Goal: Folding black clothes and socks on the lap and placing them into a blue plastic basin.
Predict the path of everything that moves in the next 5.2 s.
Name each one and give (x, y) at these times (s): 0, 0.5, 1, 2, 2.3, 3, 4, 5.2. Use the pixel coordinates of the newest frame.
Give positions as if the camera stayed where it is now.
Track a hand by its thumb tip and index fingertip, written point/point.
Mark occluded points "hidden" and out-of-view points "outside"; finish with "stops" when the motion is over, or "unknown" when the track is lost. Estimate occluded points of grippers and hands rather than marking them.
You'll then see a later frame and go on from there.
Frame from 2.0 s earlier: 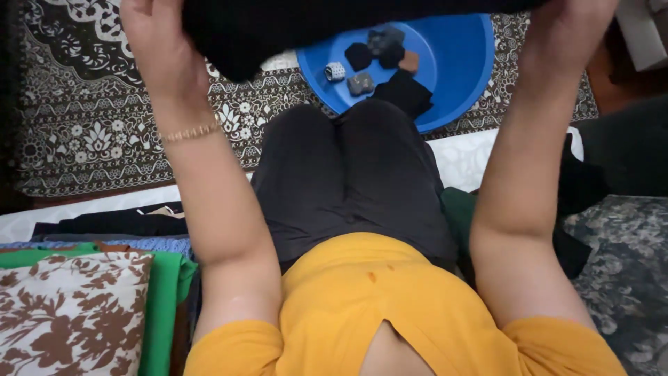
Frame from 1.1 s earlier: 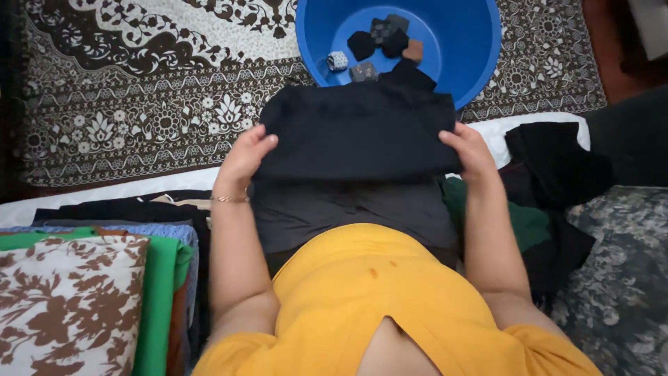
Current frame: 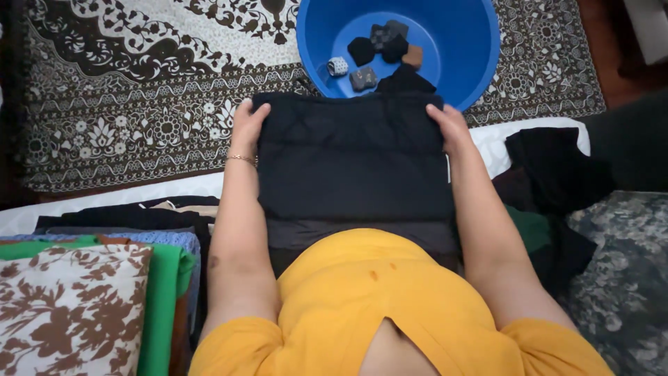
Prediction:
black camisole top: (352, 155) (348, 153) (348, 151) (337, 149) (344, 151) (372, 153) (310, 113) (314, 139)
left hand: (268, 106)/(268, 111) (246, 118)/(245, 126) (283, 141)/(281, 135) (278, 159)/(263, 133) (277, 182)/(261, 134) (278, 187)/(269, 151) (265, 124)/(296, 119) (276, 139)/(238, 97)
right hand: (430, 106)/(428, 108) (419, 91)/(429, 79) (399, 143)/(412, 127) (382, 139)/(399, 108) (421, 137)/(431, 132) (472, 156)/(458, 134) (306, 158)/(311, 108) (377, 164)/(368, 136)

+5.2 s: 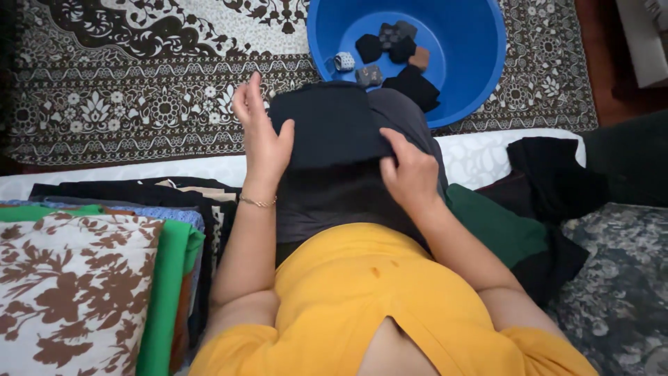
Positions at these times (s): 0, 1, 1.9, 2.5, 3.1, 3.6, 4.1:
black camisole top: (329, 126) (400, 106) (399, 148) (398, 146) (386, 156) (385, 165) (408, 138)
left hand: (289, 123)/(257, 76) (374, 170)/(388, 158) (400, 202)/(415, 193) (405, 191)/(410, 179) (359, 103)/(354, 100) (348, 104)/(353, 100) (391, 102)/(384, 99)
right hand: (388, 157)/(383, 129) (473, 149)/(461, 141) (432, 98)/(432, 95) (432, 95)/(432, 91) (402, 119)/(401, 110) (374, 148)/(392, 110) (364, 180)/(372, 145)

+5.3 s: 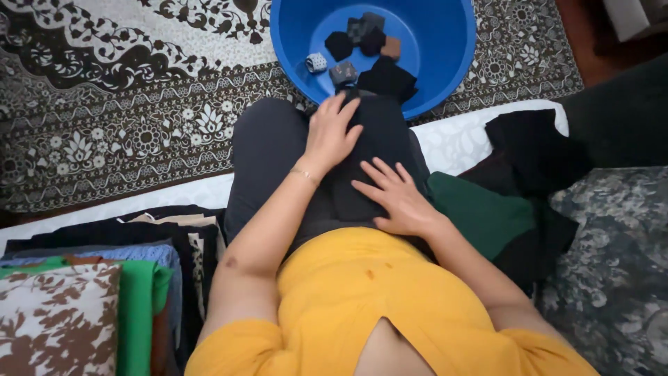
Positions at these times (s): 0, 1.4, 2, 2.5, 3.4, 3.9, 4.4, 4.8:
black camisole top: (376, 149) (325, 139) (326, 148) (323, 142) (325, 148) (323, 156) (322, 121) (326, 141)
left hand: (360, 130)/(358, 106) (289, 177)/(287, 167) (290, 147)/(278, 130) (279, 130)/(269, 109) (281, 168)/(280, 161) (284, 149)/(286, 140) (225, 142)/(230, 151) (254, 164)/(238, 164)
right hand: (374, 223)/(355, 182) (402, 172)/(384, 159) (364, 119)/(370, 118) (360, 116)/(367, 111) (389, 168)/(375, 167) (327, 135)/(320, 123) (427, 139)/(433, 114) (402, 144)/(407, 138)

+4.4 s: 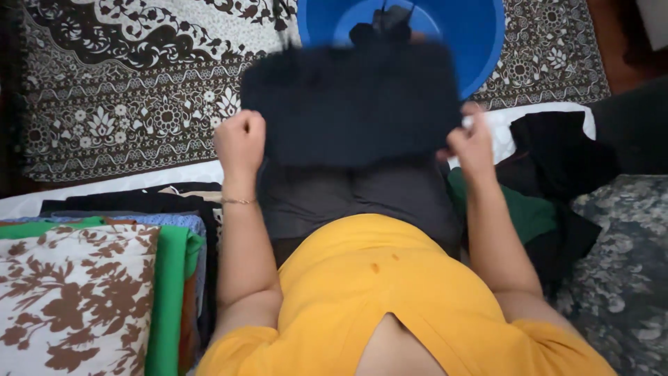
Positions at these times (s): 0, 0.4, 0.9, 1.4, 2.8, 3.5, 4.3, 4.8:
black camisole top: (351, 104) (350, 127) (353, 123) (350, 132) (450, 143) (383, 134) (390, 142) (393, 114)
left hand: (253, 116)/(256, 127) (276, 143)/(260, 142) (258, 130)/(254, 123) (272, 165)/(271, 155) (457, 210)/(481, 174) (325, 125)/(329, 116) (362, 158)/(344, 123) (365, 140)/(348, 105)
right hand: (456, 132)/(465, 107) (428, 136)/(433, 131) (449, 126)/(456, 109) (435, 154)/(435, 135) (548, 118)/(535, 103) (342, 152)/(354, 109) (426, 101)/(430, 97) (425, 127)/(434, 110)

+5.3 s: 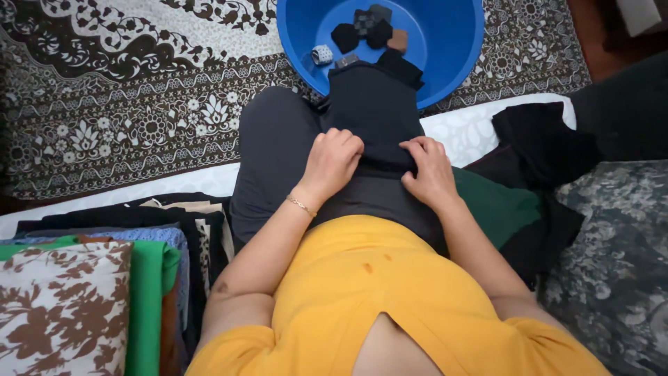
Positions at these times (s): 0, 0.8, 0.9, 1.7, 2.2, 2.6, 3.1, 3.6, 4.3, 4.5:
black camisole top: (374, 122) (375, 132) (375, 133) (375, 147) (378, 130) (404, 65) (375, 150) (377, 126) stops
left hand: (357, 156)/(358, 156) (354, 187)/(356, 184) (357, 190)/(357, 186) (379, 179)/(397, 172) (351, 134)/(342, 117) (353, 66)/(356, 47) (328, 177)/(345, 178) (338, 129)/(333, 124) (343, 127)/(323, 121) (342, 111)/(335, 116)
right hand: (411, 171)/(404, 145) (422, 188)/(423, 166) (409, 195)/(404, 163) (418, 172)/(404, 164) (395, 99)/(400, 78) (449, 64)/(458, 49) (433, 197)/(415, 188) (414, 98)/(414, 95) (417, 112)/(424, 118) (415, 114)/(415, 114)

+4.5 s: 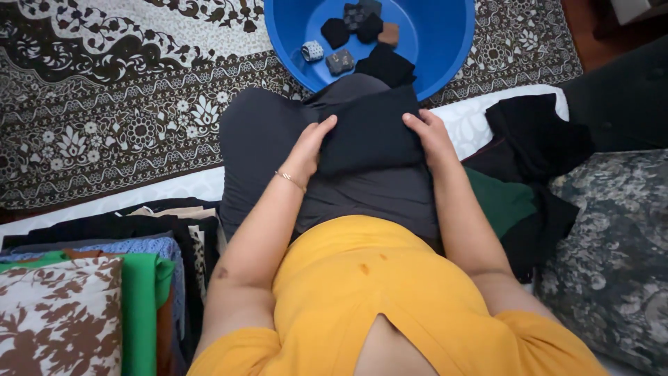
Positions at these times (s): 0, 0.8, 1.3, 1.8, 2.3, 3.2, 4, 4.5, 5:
black camisole top: (371, 132) (381, 132) (381, 127) (384, 132) (390, 131) (383, 141) (377, 142) stops
left hand: (332, 117)/(326, 121) (329, 117)/(332, 112) (349, 149)/(356, 146) (358, 128)/(344, 119) (359, 118)/(348, 95) (393, 150)/(387, 109) (353, 127)/(352, 94) (345, 122)/(346, 91) (386, 149)/(394, 121)
right hand: (406, 117)/(406, 117) (381, 188)/(371, 168) (380, 162)/(380, 151) (358, 192)/(356, 175) (368, 205)/(360, 188) (416, 174)/(423, 160) (415, 177)/(411, 159) (374, 190)/(372, 177) (370, 206)/(370, 195)

